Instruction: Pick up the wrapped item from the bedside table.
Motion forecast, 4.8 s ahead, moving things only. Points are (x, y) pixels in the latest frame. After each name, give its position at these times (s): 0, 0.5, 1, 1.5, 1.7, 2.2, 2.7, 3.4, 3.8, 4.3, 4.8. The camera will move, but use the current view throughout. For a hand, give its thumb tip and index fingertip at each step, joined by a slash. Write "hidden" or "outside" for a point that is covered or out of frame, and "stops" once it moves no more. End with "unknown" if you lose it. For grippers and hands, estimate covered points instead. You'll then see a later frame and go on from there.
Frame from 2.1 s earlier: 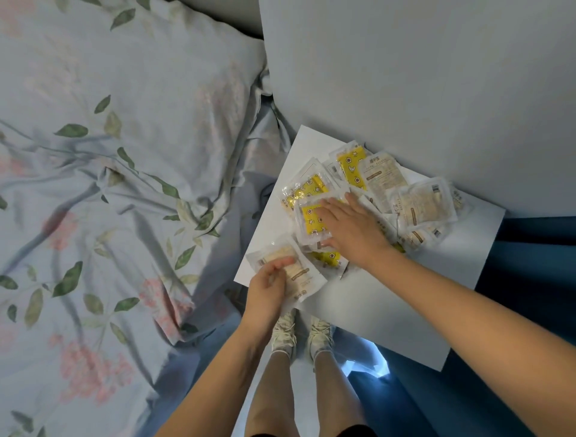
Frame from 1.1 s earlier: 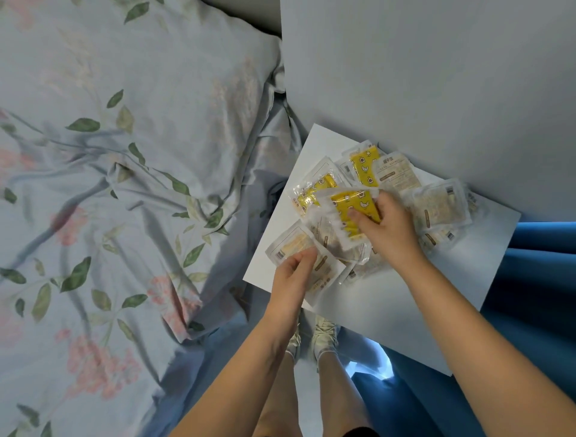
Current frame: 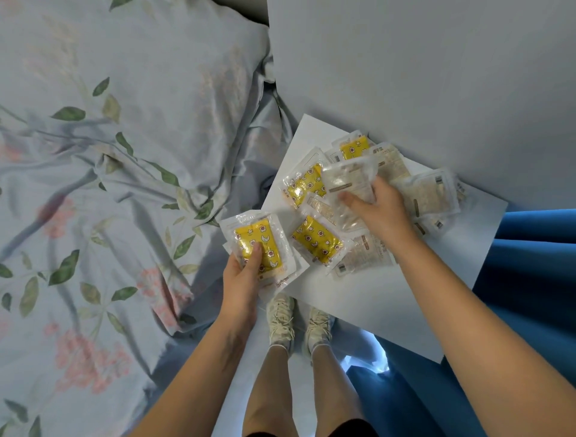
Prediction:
stack of wrapped packets, yellow patterned on top: (260, 246) (264, 250) (266, 259) outside outside hidden hidden hidden hidden hidden hidden
bunch of beige wrapped packets: (349, 182) (323, 223) (330, 234) outside hidden hidden hidden hidden hidden hidden hidden
left hand: (259, 243)/(264, 238) (263, 246)/(269, 242) (267, 258)/(272, 251) outside/(159, 401) outside unknown
right hand: (336, 192)/(350, 191) (307, 256)/(313, 251) (316, 243)/(326, 227) outside/(330, 356) unknown

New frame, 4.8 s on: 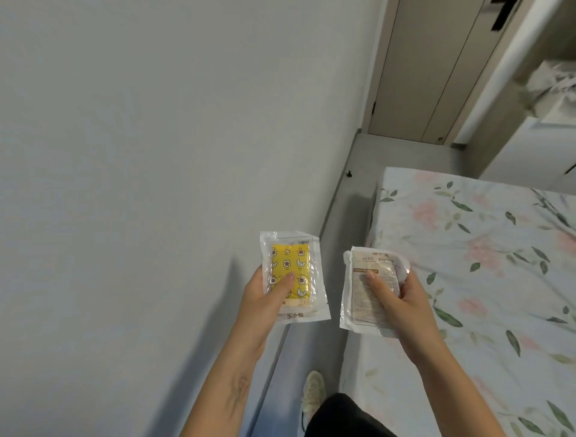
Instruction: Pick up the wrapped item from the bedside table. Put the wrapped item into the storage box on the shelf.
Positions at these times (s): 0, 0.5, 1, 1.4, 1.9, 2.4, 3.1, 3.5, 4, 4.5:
stack of wrapped packets, yellow patterned on top: (292, 275) (339, 164) (356, 105) (369, 63) (379, 36) (418, 7) outside outside outside outside
bunch of beige wrapped packets: (373, 290) (412, 181) (415, 104) (420, 66) (426, 48) (452, 11) (500, 5) outside outside outside
left hand: (293, 272)/(293, 261) (340, 160)/(341, 155) (356, 102)/(357, 98) (369, 61)/(370, 57) (380, 34)/(381, 32) (418, 5)/(419, 4) outside outside outside outside
right hand: (368, 273)/(371, 260) (412, 165)/(413, 160) (412, 94)/(415, 92) (419, 58)/(423, 55) (426, 42)/(428, 41) (452, 7)/(455, 4) outside outside outside outside

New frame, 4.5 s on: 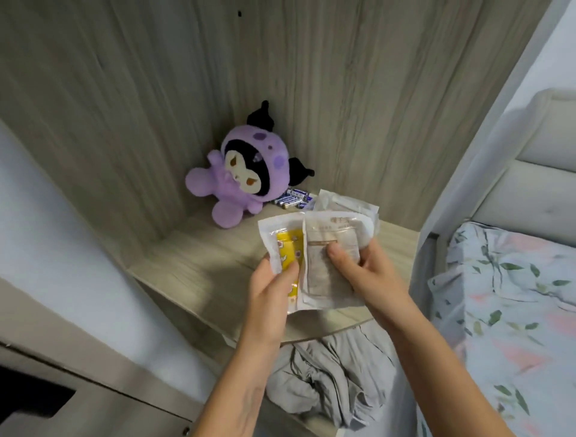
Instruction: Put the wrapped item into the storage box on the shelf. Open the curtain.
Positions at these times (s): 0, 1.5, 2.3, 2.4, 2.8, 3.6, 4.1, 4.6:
stack of wrapped packets, yellow patterned on top: (288, 257) (331, 236) (328, 232) (330, 230) (336, 236) hidden hidden hidden
bunch of beige wrapped packets: (333, 259) (338, 232) (333, 231) (334, 229) (341, 235) hidden hidden hidden
left hand: (297, 261)/(303, 243) (326, 254)/(333, 224) (323, 242)/(342, 221) (323, 245)/(341, 221) (329, 227)/(331, 213) unknown
right hand: (325, 248)/(322, 235) (338, 241)/(339, 238) (334, 246)/(339, 216) (332, 244)/(339, 216) (353, 236)/(365, 206) unknown

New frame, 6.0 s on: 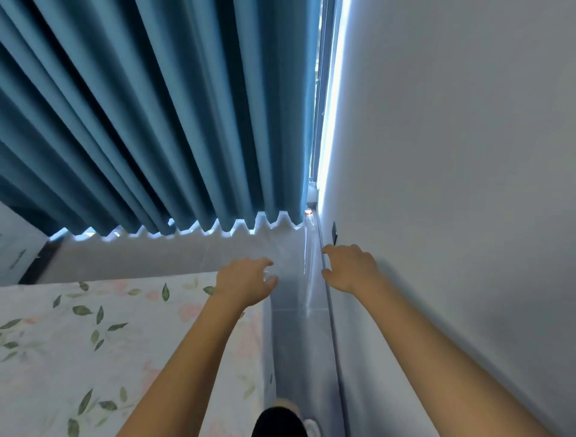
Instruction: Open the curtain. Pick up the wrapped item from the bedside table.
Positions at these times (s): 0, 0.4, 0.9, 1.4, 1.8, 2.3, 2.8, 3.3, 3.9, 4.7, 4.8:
left hand: (275, 272)/(272, 258) (240, 189)/(239, 185) (171, 129)/(169, 127) (118, 135)/(110, 135) (65, 139)/(56, 143) outside outside outside outside outside outside
right hand: (326, 265)/(325, 249) (284, 177)/(286, 167) (209, 106)/(209, 100) (137, 104)/(131, 100) (83, 116)/(74, 117) outside outside outside outside outside outside

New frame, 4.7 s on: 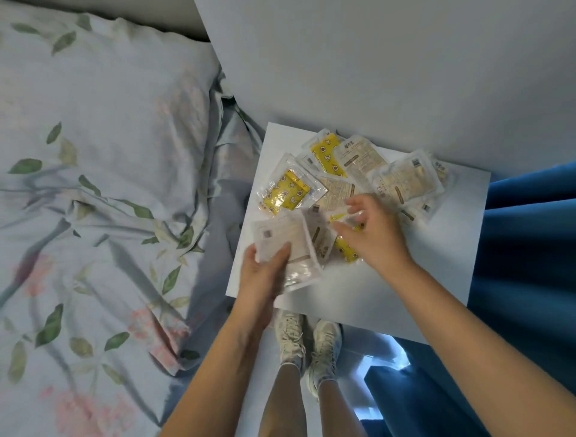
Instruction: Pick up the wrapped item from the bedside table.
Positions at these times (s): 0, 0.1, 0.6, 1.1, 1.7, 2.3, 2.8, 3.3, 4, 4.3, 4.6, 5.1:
stack of beige-label wrapped packets: (286, 248) (268, 257) (283, 262) (269, 266) (279, 263) (274, 272) (276, 283) (191, 364) hidden hidden hidden hidden
bunch of yellow patterned wrapped packets: (349, 245) (349, 245) (349, 245) (349, 251) (352, 242) (350, 237) (363, 258) hidden hidden hidden hidden hidden
left hand: (295, 246)/(281, 237) (267, 251)/(234, 235) (264, 249)/(281, 254) (276, 261)/(276, 253) (288, 260)/(287, 251) (286, 269)/(280, 259) (288, 287)/(287, 276) outside unknown
right hand: (327, 223)/(341, 201) (302, 242)/(316, 202) (288, 261)/(286, 255) (358, 273)/(341, 236) (368, 274)/(365, 247) (350, 248)/(351, 226) (350, 265)/(347, 239) (514, 333)/(550, 296) unknown

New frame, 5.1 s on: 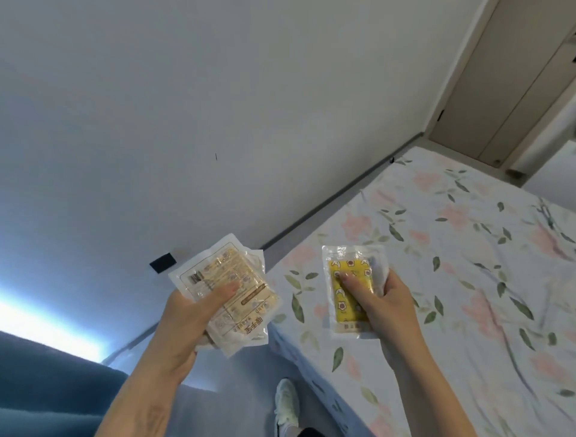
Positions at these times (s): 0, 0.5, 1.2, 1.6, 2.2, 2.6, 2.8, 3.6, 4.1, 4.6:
stack of beige-label wrapped packets: (227, 294) (214, 173) (185, 115) (205, 100) (306, 61) (346, 46) (364, 45) (411, 18) (423, 26) (469, 16)
bunch of yellow patterned wrapped packets: (353, 290) (294, 175) (233, 123) (248, 106) (340, 76) (381, 59) (399, 56) (441, 37) (455, 34) (494, 24)
left hand: (238, 283)/(233, 263) (219, 165)/(217, 161) (190, 113)/(192, 108) (209, 97)/(212, 94) (309, 59)/(311, 56) (349, 44)/(350, 41) (368, 41)/(369, 39) (414, 17)/(416, 13) (426, 26)/(427, 21) (471, 16)/(474, 13)
right hand: (340, 270)/(350, 265) (285, 162)/(291, 164) (231, 114)/(237, 115) (248, 98)/(254, 98) (338, 69)/(344, 70) (379, 54)/(384, 54) (398, 48)/(404, 51) (439, 32)/(443, 35) (453, 31)/(456, 32) (493, 22)/(496, 22)

